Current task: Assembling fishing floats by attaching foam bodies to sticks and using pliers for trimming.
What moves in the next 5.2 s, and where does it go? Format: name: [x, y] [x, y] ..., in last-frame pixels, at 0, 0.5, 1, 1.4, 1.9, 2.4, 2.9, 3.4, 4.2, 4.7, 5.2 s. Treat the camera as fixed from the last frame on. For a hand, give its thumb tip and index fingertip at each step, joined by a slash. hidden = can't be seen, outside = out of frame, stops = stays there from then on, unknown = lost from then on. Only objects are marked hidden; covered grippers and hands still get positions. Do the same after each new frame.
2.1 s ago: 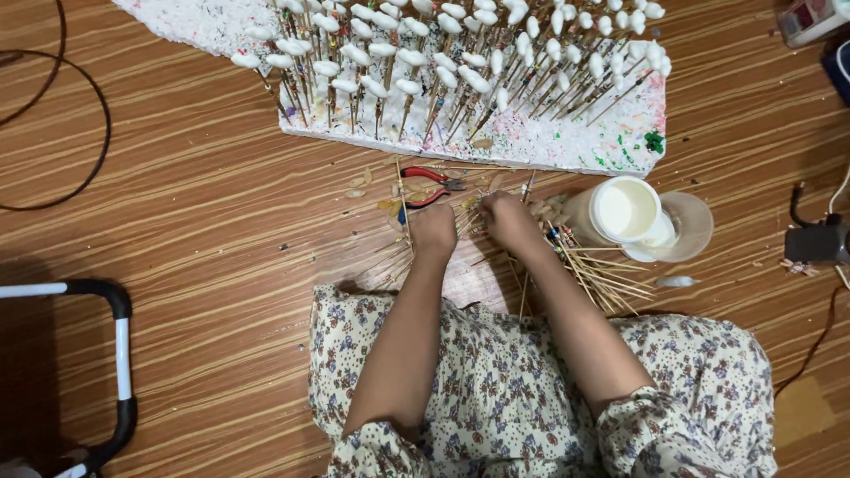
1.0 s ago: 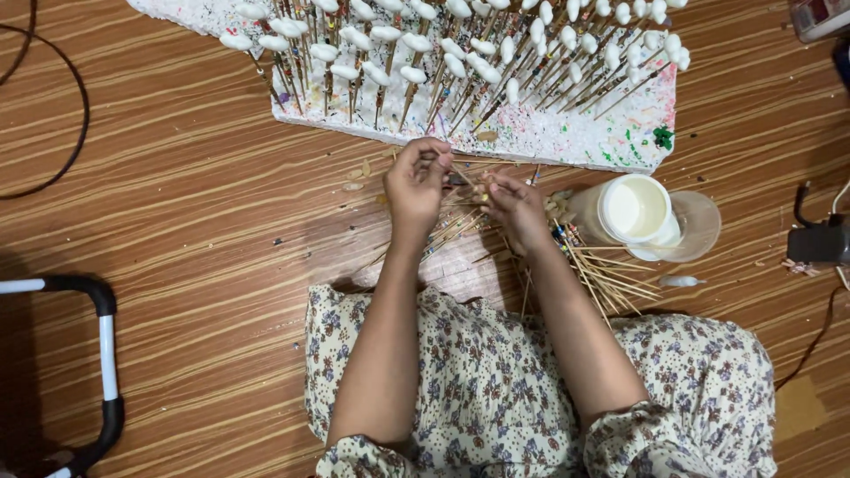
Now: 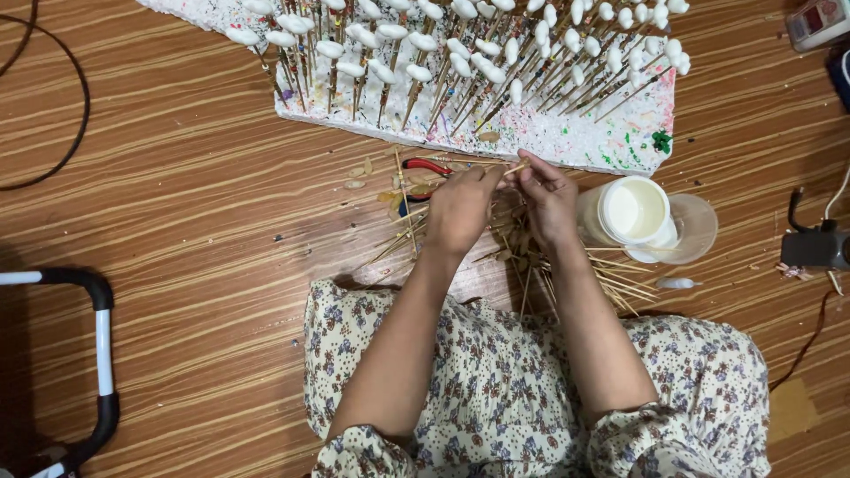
thin wooden stick: [465, 191] [469, 194] [465, 196] [461, 190] [447, 186] [433, 188] [433, 189] [464, 194] [470, 196] [469, 197] [450, 195]
tan oval float body: [523, 165] [521, 164] [507, 172] [516, 168] [512, 172] hidden hidden hidden hidden hidden hidden
tan oval float body: hidden hidden hidden hidden hidden hidden [466, 171] [503, 168] [501, 164] [502, 168] [522, 174]
left hand: [488, 189]/[500, 178] [489, 192]/[493, 180] [482, 193]/[488, 194] [475, 189]/[477, 188] [458, 185]/[457, 186] [445, 190]/[446, 190] [441, 186]/[438, 184] [477, 189]/[474, 190] [483, 191]/[489, 192] [479, 196]/[484, 195] [459, 197]/[468, 196]
right hand: [525, 168]/[527, 150] [515, 174]/[521, 154] [497, 186]/[500, 168] [519, 175]/[524, 157] [515, 174]/[512, 157] [489, 196]/[491, 185] [462, 177]/[462, 170] [511, 173]/[500, 168] [511, 167]/[508, 161] [502, 165]/[503, 158] [527, 166]/[522, 179]

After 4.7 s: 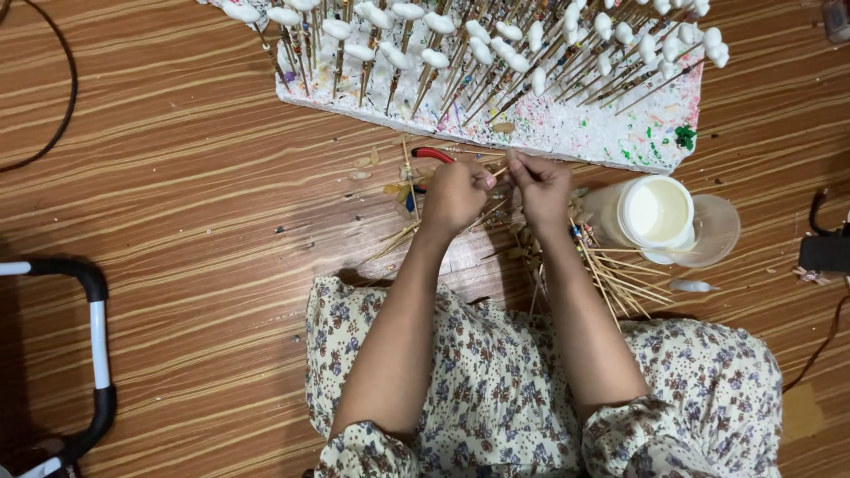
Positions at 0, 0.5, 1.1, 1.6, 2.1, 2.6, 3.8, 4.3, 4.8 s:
thin wooden stick: [475, 190] [455, 187] [455, 188] hidden hidden hidden hidden hidden hidden
thin wooden stick: [410, 179] [410, 179] [410, 179] [410, 179] [410, 179] [380, 140] [486, 171] [489, 182] [439, 162]
tan oval float body: [511, 161] [531, 167] hidden hidden hidden hidden hidden hidden hidden
tan oval float body: hidden hidden hidden hidden hidden hidden [503, 154] [499, 155] [481, 162]
left hand: [486, 189]/[491, 188] [465, 189]/[474, 188] [456, 188]/[462, 178] [411, 184]/[407, 185] [403, 175]/[394, 178] [400, 173]/[403, 170] [482, 167]/[472, 170] [480, 182]/[482, 191] [431, 166]/[431, 167]
right hand: [511, 158]/[513, 151] [537, 159]/[530, 172] [498, 180]/[497, 172] [474, 175]/[474, 165] [436, 160]/[430, 155] [411, 153]/[413, 147] [521, 152]/[505, 140] [504, 155]/[501, 144] [495, 162]/[491, 155]

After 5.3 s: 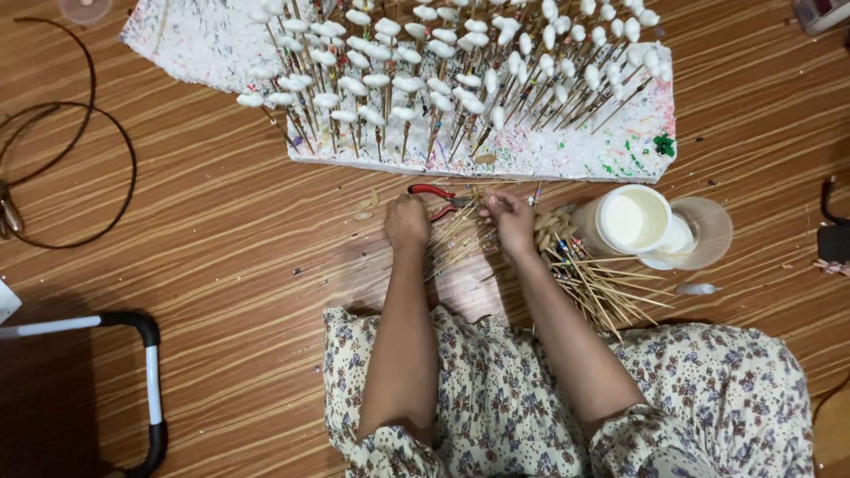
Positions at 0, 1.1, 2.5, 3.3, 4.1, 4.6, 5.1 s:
thin wooden stick: hidden [436, 211] [466, 212] [471, 214] [489, 196] hidden hidden
tan oval float body: [481, 200] [461, 211] [486, 197] [488, 201] [519, 176] hidden hidden
left hand: [416, 214]/[418, 208] [450, 209]/[450, 202] [468, 221]/[459, 212] [468, 224]/[465, 218] [465, 202]/[464, 200] [412, 188]/[413, 191] [338, 191]/[345, 189]
right hand: [492, 199]/[489, 191] [471, 222]/[466, 210] [495, 200]/[490, 185] [487, 207]/[485, 194] [520, 184]/[515, 164] [521, 209]/[510, 193] [494, 215]/[484, 203]

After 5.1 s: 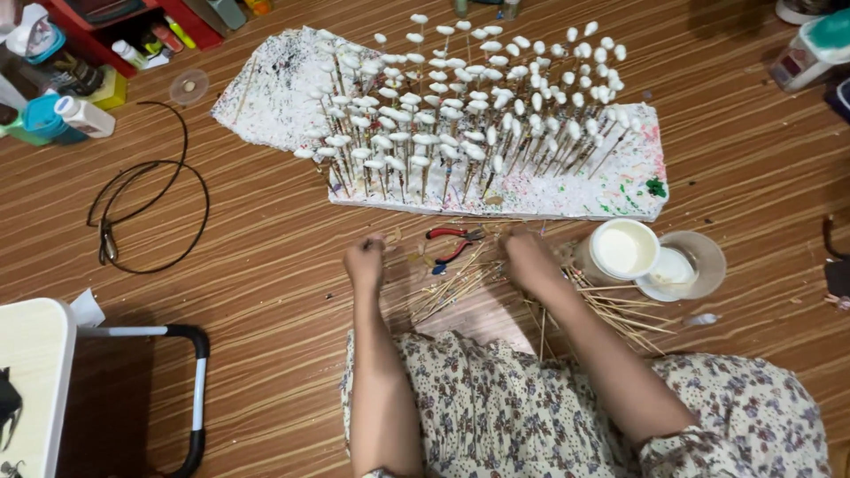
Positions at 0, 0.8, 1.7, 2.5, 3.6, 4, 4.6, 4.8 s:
thin wooden stick: hidden hidden hidden hidden [466, 265] [476, 253] [488, 251] [488, 251]
tan oval float body: hidden hidden [491, 253] [502, 252] [500, 246] [499, 247] [506, 243] [507, 243]
left hand: [381, 242]/[387, 241] [408, 244]/[414, 242] [470, 259]/[468, 248] [447, 279]/[450, 279] [458, 275]/[459, 275] [484, 248]/[487, 246] [497, 249]/[493, 248] [496, 249]/[493, 247]
right hand: [518, 261]/[509, 251] [425, 236]/[421, 247] [499, 268]/[491, 255] [505, 257]/[496, 256] [511, 256]/[510, 241] [506, 255]/[506, 242] [513, 248]/[515, 233] [512, 247]/[514, 233]

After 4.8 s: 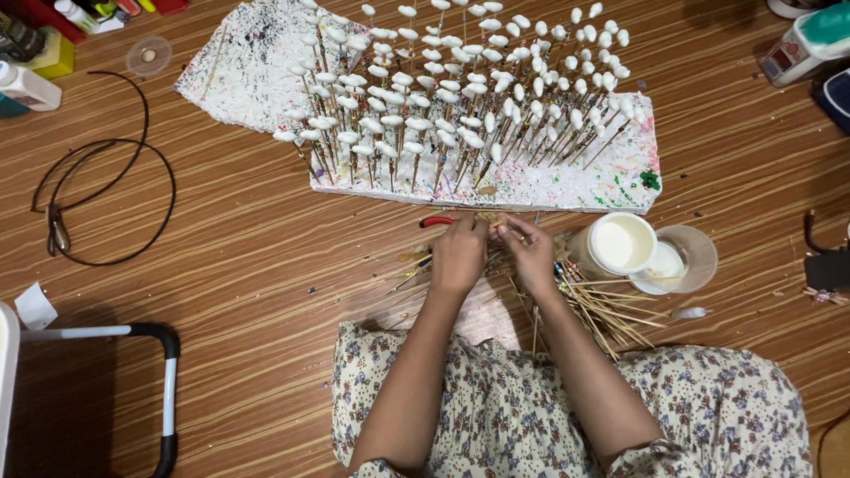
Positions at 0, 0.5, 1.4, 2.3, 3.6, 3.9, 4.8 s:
thin wooden stick: [478, 234] [487, 235] [502, 229] hidden hidden hidden hidden
tan oval float body: [498, 226] [504, 223] [531, 201] hidden hidden hidden hidden
tan oval float body: hidden hidden hidden hidden hidden [437, 243] [494, 228]
left hand: [486, 232]/[483, 229] [492, 238]/[489, 238] [477, 227]/[486, 224] [442, 259]/[440, 257] [418, 254]/[416, 254] [430, 247]/[428, 248] [459, 262]/[460, 264]
right hand: [502, 230]/[505, 215] [504, 233]/[509, 217] [537, 211]/[527, 197] [541, 264]/[545, 256] [443, 255]/[439, 251] [444, 244]/[440, 238] [502, 235]/[498, 221]

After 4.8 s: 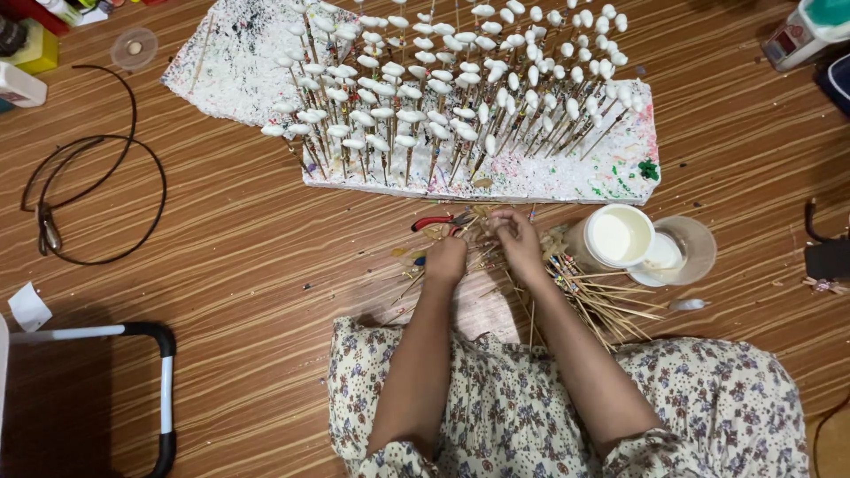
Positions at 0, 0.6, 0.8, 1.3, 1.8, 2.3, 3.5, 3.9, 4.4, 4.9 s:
thin wooden stick: [461, 232] [485, 221] [486, 220] [490, 223] [485, 222] [517, 225] hidden hidden hidden hidden
tan oval float body: [491, 220] [504, 208] [506, 209] [501, 211] [505, 199] [535, 209] hidden hidden hidden hidden
tan oval float body: hidden hidden hidden hidden hidden hidden hidden [447, 238] [482, 235] [494, 228]
left hand: [455, 254]/[456, 256] [486, 226]/[483, 222] [489, 225]/[485, 218] [486, 230]/[486, 225] [477, 217]/[485, 213] [486, 249]/[487, 250] [422, 252]/[425, 245] [447, 244]/[448, 240] [446, 249]/[446, 248] [468, 249]/[469, 250]
right hand: [499, 227]/[495, 213] [502, 216]/[504, 200] [506, 215]/[509, 199] [499, 221]/[499, 207] [517, 211]/[503, 191] [540, 238]/[527, 225] [452, 248]/[444, 243] [454, 248]/[448, 240] [486, 239]/[488, 228] [507, 227]/[504, 218]

